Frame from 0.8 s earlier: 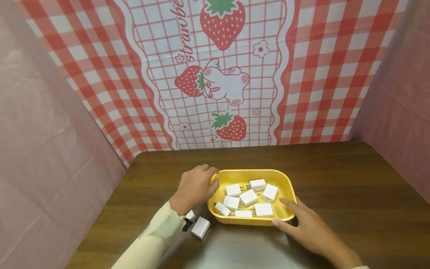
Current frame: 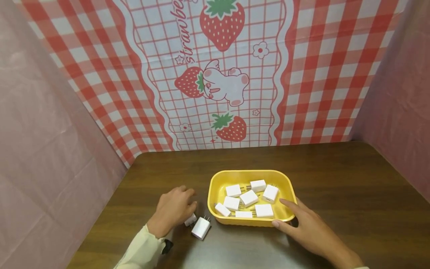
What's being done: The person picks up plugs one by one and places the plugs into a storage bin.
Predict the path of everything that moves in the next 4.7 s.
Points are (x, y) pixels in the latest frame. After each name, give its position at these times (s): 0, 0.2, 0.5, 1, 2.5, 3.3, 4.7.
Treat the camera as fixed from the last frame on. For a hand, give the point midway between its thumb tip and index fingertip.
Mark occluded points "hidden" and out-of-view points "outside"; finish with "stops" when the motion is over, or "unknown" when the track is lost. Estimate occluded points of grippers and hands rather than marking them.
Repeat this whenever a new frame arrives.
white plug adapter: (191, 220) (191, 220) (190, 216) (188, 216) (188, 206) (206, 189) (271, 203)
left hand: (198, 198) (194, 202) (194, 208) (190, 214) (194, 206) (212, 187) (268, 201)

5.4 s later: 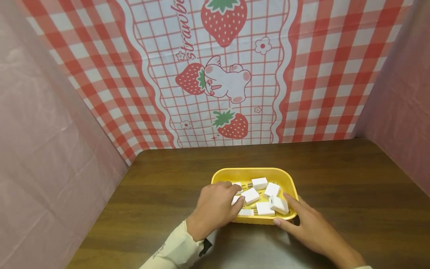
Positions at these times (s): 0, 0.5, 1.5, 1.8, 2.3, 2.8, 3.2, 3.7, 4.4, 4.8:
white plug adapter: hidden hidden (203, 223) (203, 224) (204, 224) (203, 223) (200, 221) (197, 207) (213, 194) (226, 191)
left hand: (245, 193) (225, 198) (208, 223) (208, 225) (210, 221) (208, 221) (206, 218) (204, 204) (221, 191) (232, 188)

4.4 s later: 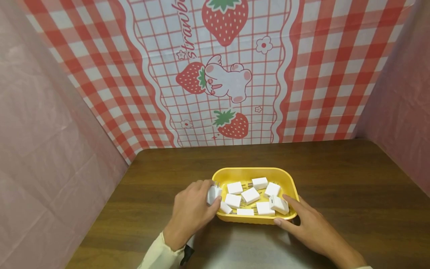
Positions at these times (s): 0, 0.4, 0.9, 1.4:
white plug adapter: (214, 194) (226, 191) (234, 195) (234, 194)
left hand: (221, 191) (233, 188) (236, 186) (237, 188)

